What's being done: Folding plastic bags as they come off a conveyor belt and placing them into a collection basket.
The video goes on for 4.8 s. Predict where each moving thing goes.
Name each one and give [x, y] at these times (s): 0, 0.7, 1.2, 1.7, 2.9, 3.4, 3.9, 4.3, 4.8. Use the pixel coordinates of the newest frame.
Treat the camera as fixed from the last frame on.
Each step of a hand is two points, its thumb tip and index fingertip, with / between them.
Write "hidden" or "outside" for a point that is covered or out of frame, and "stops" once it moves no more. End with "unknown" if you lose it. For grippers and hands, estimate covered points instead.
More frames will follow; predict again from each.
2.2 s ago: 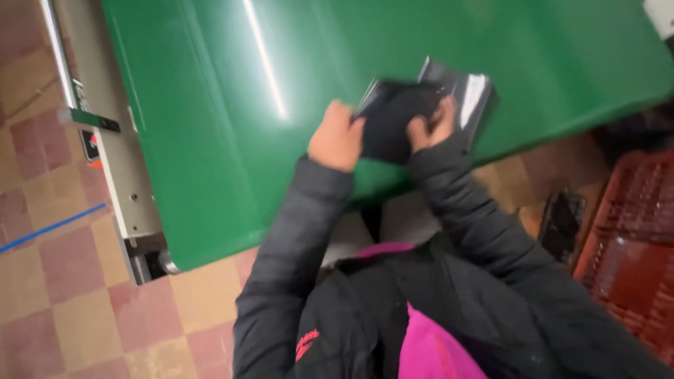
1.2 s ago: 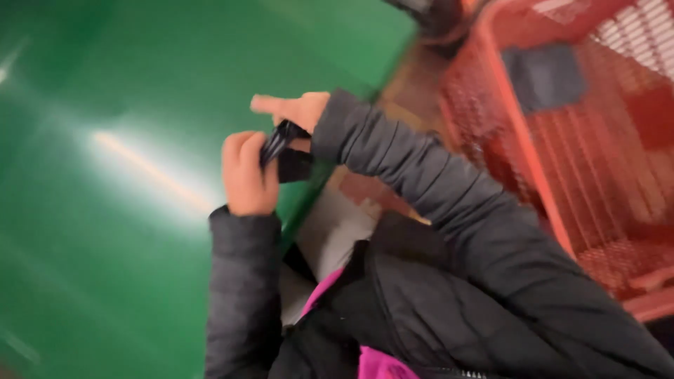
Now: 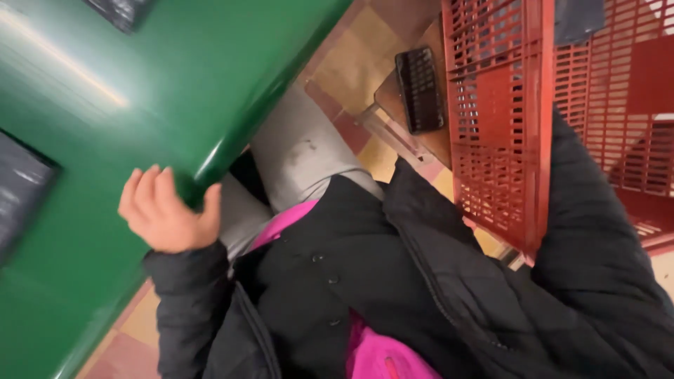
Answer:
dark gray plastic bag: [119, 11] [177, 95] [124, 100] [140, 66] [73, 49] [138, 79] [152, 108] stops
dark gray plastic bag: [21, 195] [21, 195] [21, 195] [21, 195] [21, 195] [21, 195] [21, 195] [18, 175] [64, 216]
left hand: [206, 185]/[167, 169] [225, 200]/[219, 189] outside [21, 70]/[3, 73] [100, 137]/[71, 120] [58, 77]/[107, 105] [68, 153]/[48, 157] outside/[12, 365] outside
right hand: [604, 106]/[616, 61] [323, 153]/[296, 111] [117, 6]/outside outside [151, 54]/[139, 47] [201, 130]/[190, 118] [248, 119]/[249, 128] [167, 231]/[169, 222] [158, 272]/[143, 266]

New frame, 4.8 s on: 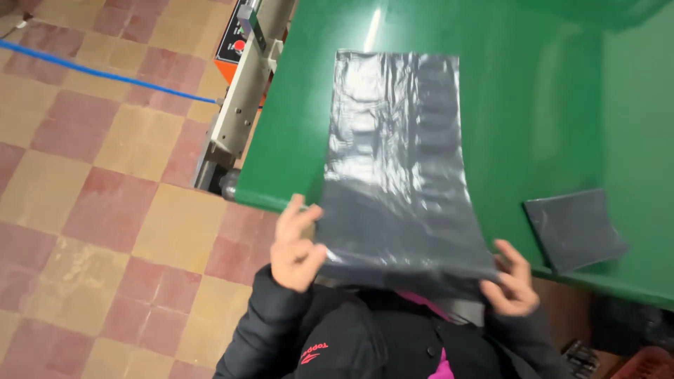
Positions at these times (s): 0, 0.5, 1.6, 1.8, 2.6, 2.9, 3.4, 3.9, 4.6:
dark gray plastic bag: [574, 230] [574, 230] [574, 230] [574, 230] [574, 230] [574, 230] [632, 175] [614, 186] outside
dark gray plastic bag: [398, 174] [408, 141] [394, 135] [391, 133] [412, 150] [421, 146] [582, 161] [608, 179] outside
left hand: [320, 245]/[307, 253] [364, 109]/[356, 99] [314, 108]/[337, 115] [338, 131]/[326, 112] [393, 117]/[394, 145] [420, 117]/[406, 113] [590, 134]/[582, 126] [619, 157]/[612, 134] outside
right hand: [482, 279]/[487, 268] [494, 94]/[469, 102] [454, 149]/[446, 140] [448, 151]/[442, 143] [428, 181]/[423, 175] [435, 161]/[429, 164] [634, 174]/outside [652, 188]/outside outside

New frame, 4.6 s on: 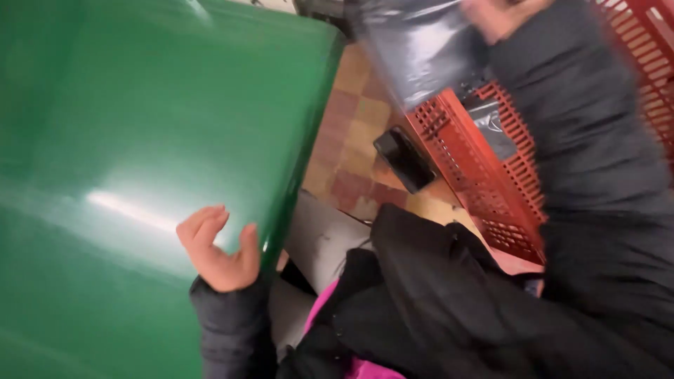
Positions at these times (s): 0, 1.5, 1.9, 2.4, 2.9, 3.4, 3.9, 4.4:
dark gray plastic bag: hidden [111, 194] [180, 219] [178, 259] [201, 239] [167, 264] [166, 252] [191, 243]
left hand: [245, 225]/[219, 217] [279, 264]/[223, 249] [271, 270]/[266, 267] [110, 307]/[114, 306] [134, 271]/[129, 280] [109, 314]/[147, 261] [154, 290]/[133, 290] [234, 271]/[178, 252]
right hand: [422, 59]/[404, 28] [287, 159]/[291, 158] [322, 141]/[309, 150] [200, 184]/[186, 174] [183, 173]/[157, 151] [144, 200]/[135, 201] [232, 213]/[213, 215] [231, 210]/[202, 174]

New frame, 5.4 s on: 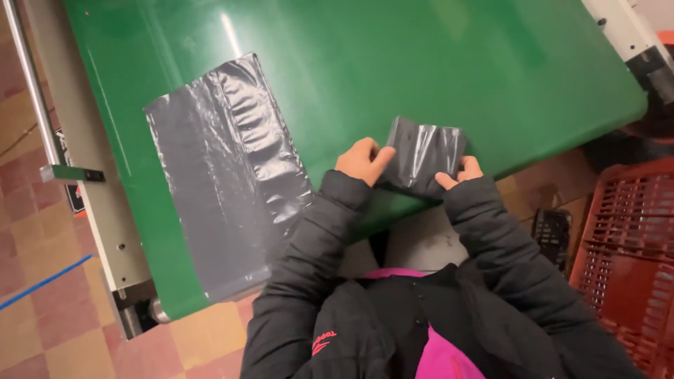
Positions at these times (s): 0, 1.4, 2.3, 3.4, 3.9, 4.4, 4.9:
dark gray plastic bag: [423, 158] [442, 155] [442, 155] [442, 155] [442, 155] [442, 155] [442, 113]
dark gray plastic bag: [226, 177] [256, 243] [291, 160] [279, 164] [291, 168] [312, 149] [427, 112]
left hand: [390, 153]/[374, 159] [220, 332]/[207, 348] [233, 160]/[216, 148] [253, 223]/[244, 213] [244, 161]/[266, 184] [289, 147]/[280, 148] [403, 104]/[392, 106]
right hand: [439, 178]/[454, 162] [395, 269]/[388, 245] [308, 112]/[303, 88] [314, 177]/[302, 171] [314, 198]/[305, 193] [337, 162]/[345, 158] [452, 111]/[486, 83]

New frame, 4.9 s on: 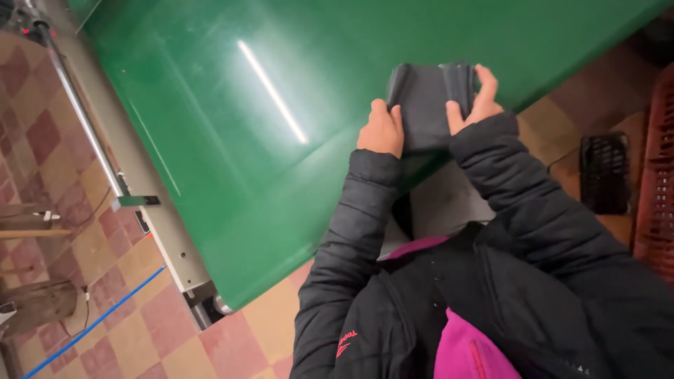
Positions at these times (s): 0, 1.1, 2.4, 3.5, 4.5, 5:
dark gray plastic bag: [442, 103] [503, 184] hidden hidden hidden hidden
dark gray plastic bag: [424, 107] [519, 187] hidden hidden hidden hidden
dark gray plastic bag: hidden hidden [565, 95] [444, 163] [412, 127] [411, 140]
left hand: [396, 106]/[384, 110] [480, 183]/[490, 162] [494, 196]/[485, 171] [475, 271]/[469, 260] [343, 127]/[329, 125] [330, 135]/[368, 124]
right hand: [451, 103]/[485, 65] [551, 187]/[536, 141] outside [596, 223]/[588, 206] [434, 56]/[434, 36] [444, 71]/[443, 71]

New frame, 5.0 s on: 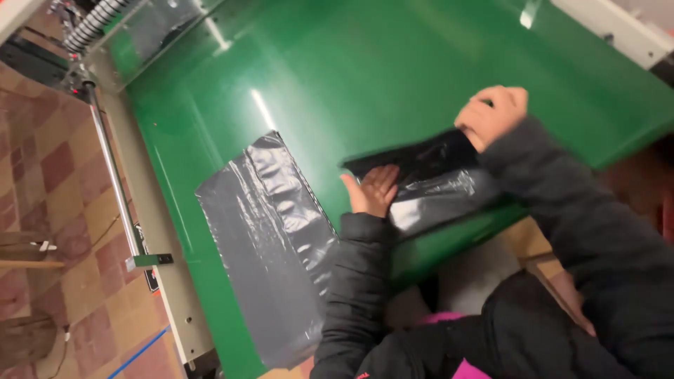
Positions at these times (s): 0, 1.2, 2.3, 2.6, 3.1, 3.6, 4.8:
dark gray plastic bag: [427, 184] [459, 170] [421, 238] stops
dark gray plastic bag: [269, 244] [269, 244] [269, 244] [288, 195] [314, 251] [336, 205] [332, 214]
left hand: [346, 172]/[383, 164] [406, 231]/[398, 229] [379, 215]/[361, 222] [255, 334]/[260, 333] outside [246, 237]/[243, 231] [242, 262]/[255, 244]
right hand: [460, 123]/[459, 123] [434, 234]/[422, 207] [463, 220]/[481, 218] [399, 285]/[398, 264] [416, 332]/[408, 316] [351, 177]/[336, 166] [368, 215]/[358, 216]

